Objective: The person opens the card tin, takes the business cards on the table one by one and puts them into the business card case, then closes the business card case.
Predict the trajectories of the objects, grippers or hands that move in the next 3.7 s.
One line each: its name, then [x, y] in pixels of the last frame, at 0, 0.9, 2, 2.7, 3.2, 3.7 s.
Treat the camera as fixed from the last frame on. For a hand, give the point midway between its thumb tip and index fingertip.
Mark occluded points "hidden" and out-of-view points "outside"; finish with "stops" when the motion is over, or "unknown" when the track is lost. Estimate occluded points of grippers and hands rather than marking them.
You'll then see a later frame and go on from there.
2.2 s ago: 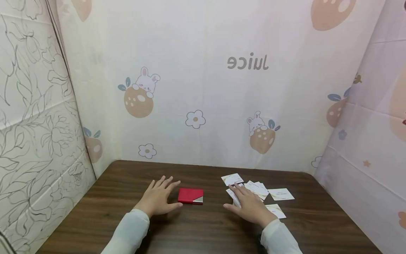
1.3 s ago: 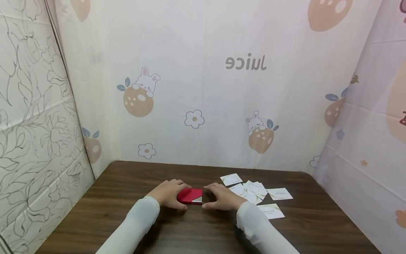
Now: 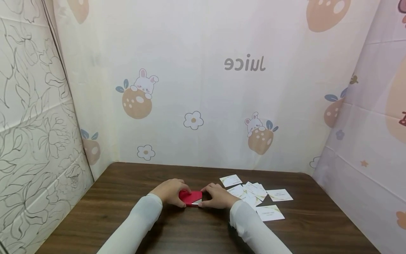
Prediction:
left hand: [194, 201] [194, 190] [191, 179] [191, 183] [191, 186] [191, 191]

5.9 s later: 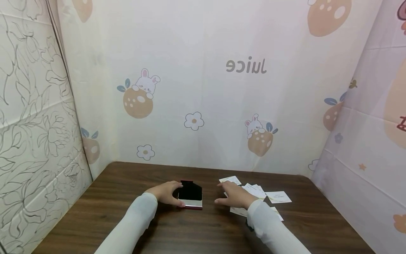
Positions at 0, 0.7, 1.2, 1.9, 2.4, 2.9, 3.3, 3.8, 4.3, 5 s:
white business card: [253, 190] [253, 190] [253, 190] [251, 191] [251, 191] [252, 191] [252, 189] [248, 187] [237, 181] [212, 182]
right hand: [222, 196] [250, 192] [261, 193] [262, 194] [263, 194] [262, 193] [263, 189] [260, 186] [249, 181] [221, 178]

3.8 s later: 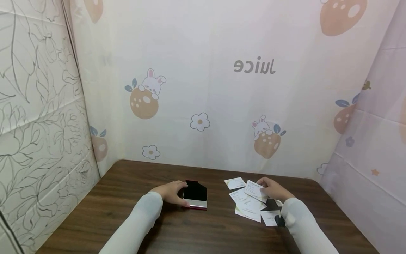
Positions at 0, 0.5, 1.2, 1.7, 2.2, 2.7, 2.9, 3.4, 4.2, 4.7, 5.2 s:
white business card: [255, 190] [245, 185] [217, 183] [202, 185] [197, 188] [196, 190] [196, 190] [197, 193] [194, 199] stops
right hand: [266, 189] [255, 184] [227, 180] [211, 181] [205, 184] [204, 187] [204, 187] [204, 190] [203, 200] [203, 200] [211, 194]

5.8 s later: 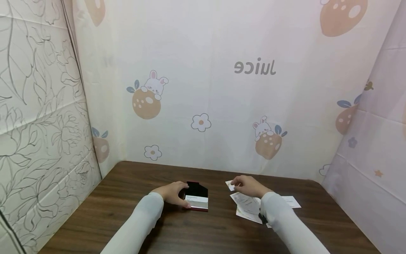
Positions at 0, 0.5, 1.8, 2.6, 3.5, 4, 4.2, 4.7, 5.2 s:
right hand: [239, 189] [265, 193] [266, 196] [267, 198] [269, 198] [269, 197] [270, 196] [273, 189] [268, 186]

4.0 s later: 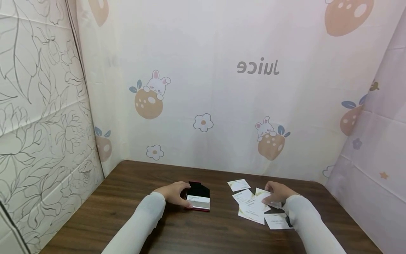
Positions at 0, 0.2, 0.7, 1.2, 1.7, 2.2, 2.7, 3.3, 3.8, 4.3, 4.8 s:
white business card: [265, 196] [266, 196] [269, 196] [265, 193] [247, 187] [226, 186] [207, 188] [198, 190] [198, 193] [198, 195] [196, 198]
right hand: [272, 198] [272, 197] [275, 190] [271, 187] [253, 183] [232, 181] [212, 183] [203, 186] [203, 187] [203, 192] [202, 198]

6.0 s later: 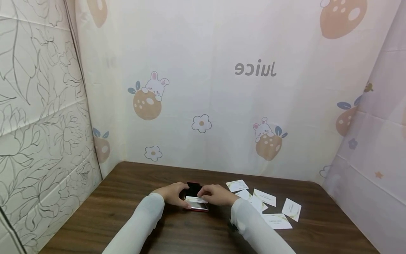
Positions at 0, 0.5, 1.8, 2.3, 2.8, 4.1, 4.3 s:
white business card: [256, 205] [256, 205] [249, 211] [248, 210] [248, 211] [240, 202] [235, 199]
right hand: [206, 199] [219, 199] [261, 215] [261, 214] [261, 213] [251, 198] [247, 195]

